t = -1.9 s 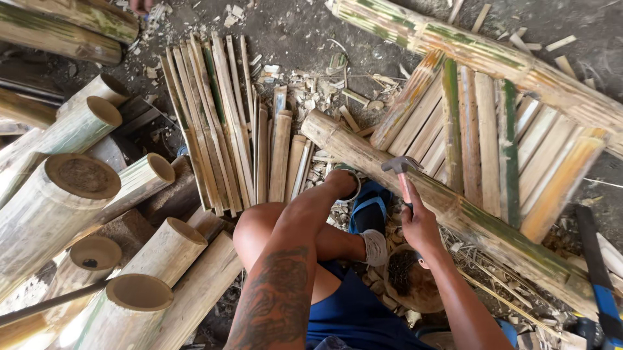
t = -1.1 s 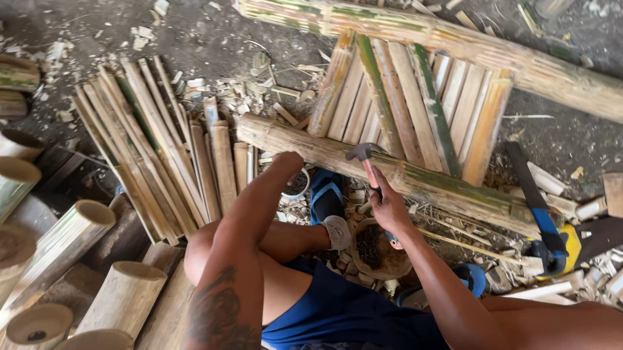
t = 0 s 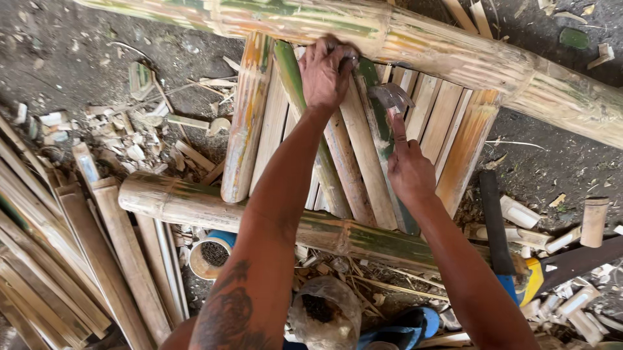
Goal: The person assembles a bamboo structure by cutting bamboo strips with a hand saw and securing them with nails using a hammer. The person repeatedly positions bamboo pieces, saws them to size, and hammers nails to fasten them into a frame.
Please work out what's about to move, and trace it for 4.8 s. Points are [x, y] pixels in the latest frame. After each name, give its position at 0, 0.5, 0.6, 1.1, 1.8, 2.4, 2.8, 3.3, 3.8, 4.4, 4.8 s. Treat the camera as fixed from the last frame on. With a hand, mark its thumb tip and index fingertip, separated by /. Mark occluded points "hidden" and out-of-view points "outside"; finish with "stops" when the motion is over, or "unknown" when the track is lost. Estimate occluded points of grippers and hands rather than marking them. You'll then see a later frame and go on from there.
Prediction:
claw hammer: [398, 131] [406, 101] [400, 96] [413, 100] [429, 96] [393, 102] [394, 88] [396, 113] [407, 74] [352, 153] [358, 164]
left hand: [354, 60]/[353, 52] [356, 63]/[357, 51] [356, 64]/[356, 52] [357, 65]/[357, 53] [367, 125]/[369, 93] [366, 137]/[375, 100] [366, 134]/[377, 100] [368, 137]/[373, 113] [368, 129]/[379, 98] [274, 163]/[276, 153] [238, 235]/[238, 218]
right hand: [397, 152]/[402, 115] [408, 123]/[405, 86] [403, 116]/[396, 83] [407, 112]/[404, 85] [424, 116]/[428, 78] [394, 108]/[398, 99] [403, 103]/[412, 98] [399, 102]/[407, 101] [400, 87]/[410, 80] [362, 194]/[366, 174] [287, 301]/[280, 271]

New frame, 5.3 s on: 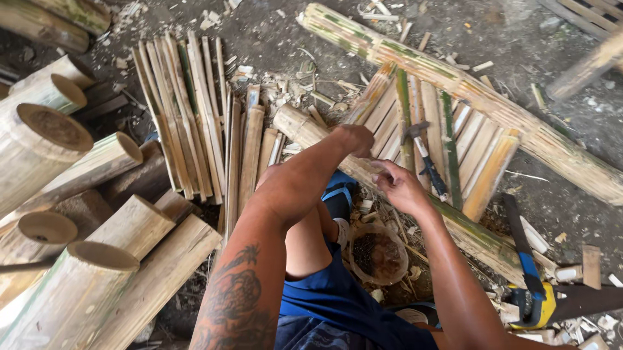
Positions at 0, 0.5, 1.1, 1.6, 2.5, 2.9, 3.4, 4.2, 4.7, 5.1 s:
machete with blue handle: [523, 248] [523, 248] [523, 248] [523, 248] [523, 248] [523, 248] [523, 248] [540, 251] [612, 303] [579, 275]
pale bamboo strip with a node at one end: [250, 156] [250, 156] [250, 156] [269, 163] [455, 127] [505, 168] [506, 148] [504, 234] [488, 262] [488, 262]
split bamboo slat with white inner face: [234, 165] [234, 165] [246, 164] [267, 121] stops
left hand: [368, 157]/[362, 151] [323, 118]/[322, 115] [255, 203]/[253, 177] [280, 155]/[275, 140] [454, 164]/[482, 145] [460, 207]/[472, 195] [477, 190]/[486, 180] [529, 238]/[523, 231] [500, 270]/[504, 261] [494, 266]/[500, 258]
right hand: [374, 178]/[370, 163] [356, 183]/[351, 170] [331, 183]/[329, 176] [349, 183]/[346, 173] [464, 206]/[493, 189] [494, 223]/[519, 214] [503, 202]/[528, 189] [564, 277]/[586, 274] [605, 312]/[619, 313] [562, 301]/[577, 307]

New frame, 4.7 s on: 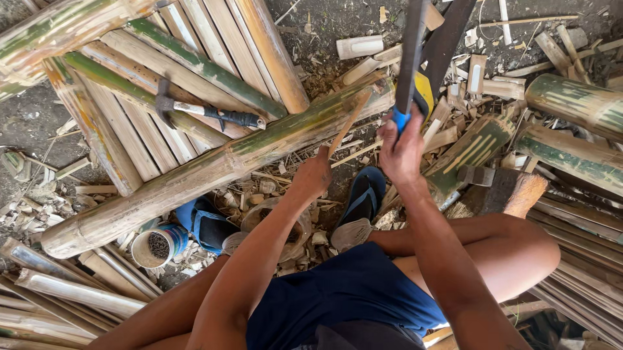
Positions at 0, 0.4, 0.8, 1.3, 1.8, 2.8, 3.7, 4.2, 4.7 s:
machete with blue handle: [410, 68] [379, 70] [366, 80] [363, 85] [339, 89] [331, 97] stops
pale bamboo strip with a node at one end: [326, 156] [328, 154] [326, 155] [329, 154] [267, 173] [229, 186] [224, 184] [225, 182] [277, 140]
left hand: [329, 166]/[325, 153] [324, 168]/[322, 153] [324, 168]/[322, 152] [325, 166]/[321, 152] [260, 131]/[246, 121] [178, 196]/[176, 198] [175, 199]/[186, 190] [178, 201]/[191, 191] [190, 193]/[200, 185]
right hand: [395, 120]/[403, 105] [382, 126]/[393, 116] [374, 130]/[387, 118] [373, 133]/[386, 120] [339, 137]/[351, 112] [251, 208]/[228, 185] [244, 209]/[220, 187] [245, 206]/[216, 185] [284, 182]/[292, 148]

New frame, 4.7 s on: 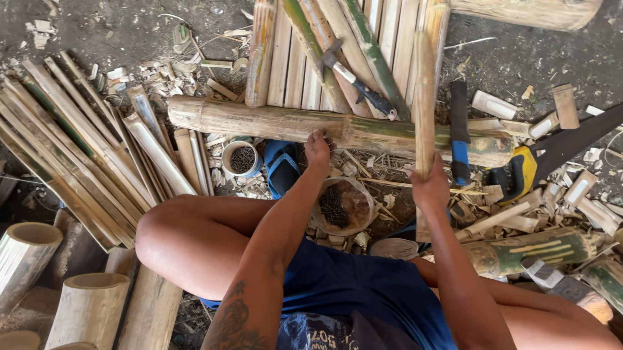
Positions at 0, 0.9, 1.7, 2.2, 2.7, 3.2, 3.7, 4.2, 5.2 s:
machete with blue handle: [459, 133] [459, 133] [459, 133] [499, 124] [441, 128] [424, 127] [427, 115] [420, 164] [567, 147]
pale bamboo strip with a node at one end: [425, 136] [422, 45] [420, 47] [426, 69] [426, 68] [424, 69] [429, 74] [432, 76] [476, 169]
left hand: [317, 132]/[325, 131] [405, 78]/[425, 54] [410, 63]/[437, 55] [413, 67]/[441, 57] [411, 67]/[434, 59] [409, 67]/[432, 59] [411, 68]/[434, 60] [413, 68]/[438, 61] [473, 178]/[465, 175]
right hand: [410, 171]/[436, 150] [438, 105]/[458, 85] [432, 111]/[452, 93] [499, 136]/[517, 123] [436, 156]/[457, 132] [420, 161]/[440, 138] [424, 152]/[440, 135] [419, 197]/[435, 182] [535, 172]/[553, 169]

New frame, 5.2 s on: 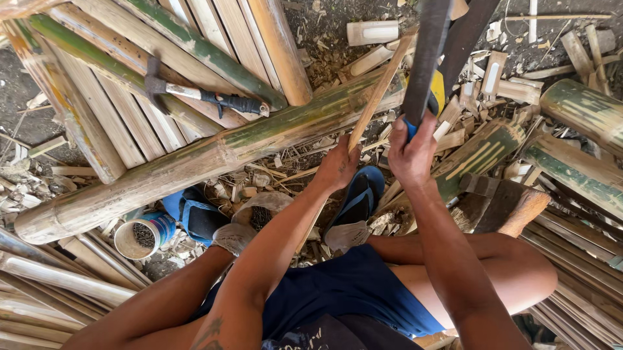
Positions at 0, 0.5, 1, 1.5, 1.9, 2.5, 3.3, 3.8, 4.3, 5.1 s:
machete with blue handle: [422, 68] [390, 53] [387, 50] [365, 85] [387, 84] [365, 67] [374, 56] [357, 76] [377, 93] [375, 56]
pale bamboo strip with a node at one end: [356, 136] [365, 123] [373, 114] [343, 183] [286, 117] [306, 127] [301, 122] [293, 102] [290, 90] [286, 98]
left hand: [357, 150]/[351, 145] [360, 155]/[351, 130] [367, 153]/[360, 133] [361, 145]/[349, 137] [322, 103]/[338, 78] [337, 107]/[342, 93] [336, 106]/[336, 101] [337, 100]/[337, 92] stops
right hand: [401, 123]/[413, 112] [395, 107]/[405, 98] [389, 102]/[401, 95] [379, 116]/[388, 100] [390, 128]/[402, 114] [377, 114]/[389, 108] [386, 113]/[395, 106] [373, 116]/[381, 106] [375, 108]/[385, 100] [379, 116]/[389, 107]

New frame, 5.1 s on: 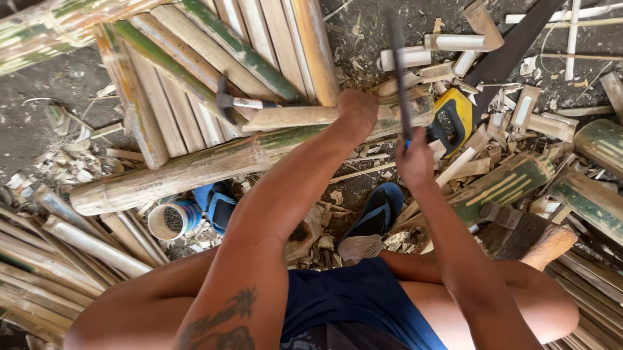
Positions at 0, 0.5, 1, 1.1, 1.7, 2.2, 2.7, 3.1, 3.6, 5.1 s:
claw hammer: [257, 104] [257, 104] [257, 104] [257, 104] [257, 104] [257, 104] [257, 104] [257, 104] [251, 138] [279, 198]
machete with blue handle: [402, 87] [382, 94] stops
pale bamboo strip with a node at one end: [313, 117] [244, 125] [238, 50] [235, 49] [223, 42] [225, 44] [227, 46] [239, 79] [264, 108] [264, 108]
left hand: [359, 123]/[362, 115] [286, 145]/[293, 135] [230, 140]/[239, 102] [227, 133]/[235, 100] [204, 125]/[218, 102] [248, 71]/[239, 36] [252, 75]/[244, 41] [257, 93]/[244, 60] [257, 238]/[256, 235] [172, 201]/[171, 196]
right hand: [399, 144]/[410, 136] [323, 152]/[321, 127] [294, 81]/[292, 67] [291, 81]/[287, 66] [272, 91]/[276, 65] [272, 97]/[279, 77] [270, 96]/[280, 80] [261, 107]/[261, 85] [261, 170]/[267, 162] [261, 218]/[266, 211]

